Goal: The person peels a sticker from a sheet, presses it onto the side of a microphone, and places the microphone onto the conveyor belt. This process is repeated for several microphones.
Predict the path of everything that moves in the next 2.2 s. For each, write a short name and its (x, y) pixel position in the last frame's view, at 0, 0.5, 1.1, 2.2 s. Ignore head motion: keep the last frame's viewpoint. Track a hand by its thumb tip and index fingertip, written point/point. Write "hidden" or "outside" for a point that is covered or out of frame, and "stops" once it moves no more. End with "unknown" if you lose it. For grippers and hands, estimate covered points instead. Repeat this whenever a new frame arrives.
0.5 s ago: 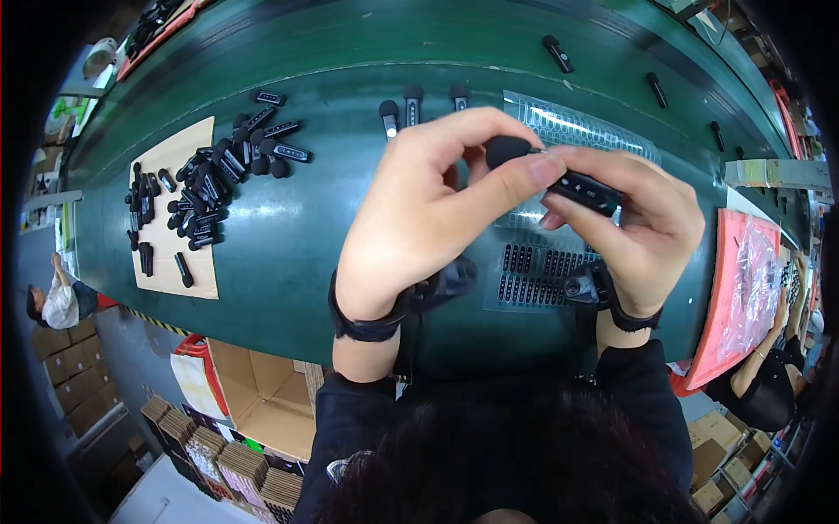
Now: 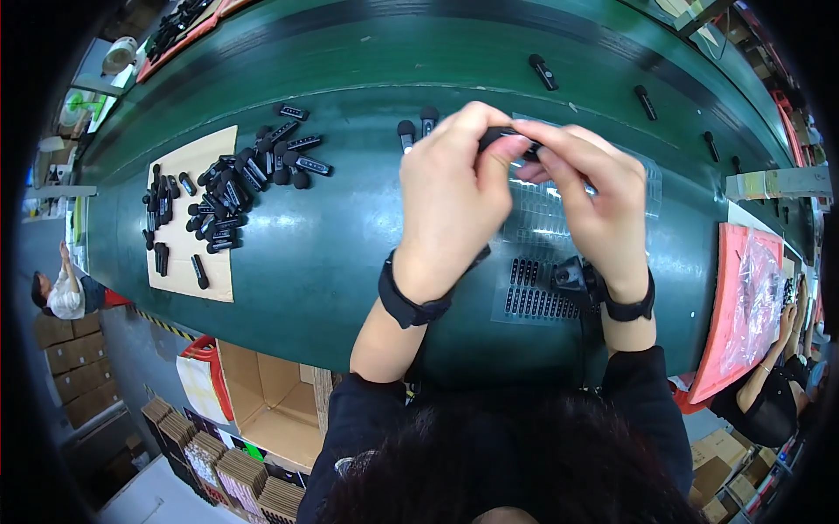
black microphone with foam head: (514, 143) (287, 136) hidden (331, 119)
black microphone with foam head: (543, 72) (527, 63) (526, 147) (549, 192)
small black sticker: hidden hidden (491, 201) (559, 198)
left hand: (508, 138)/(503, 130) (289, 144)/(278, 130) (445, 200)/(404, 120) (526, 181)/(502, 130)
right hand: (540, 154)/(519, 124) (513, 62)/(534, 61) (533, 160)/(527, 121) (533, 201)/(533, 157)

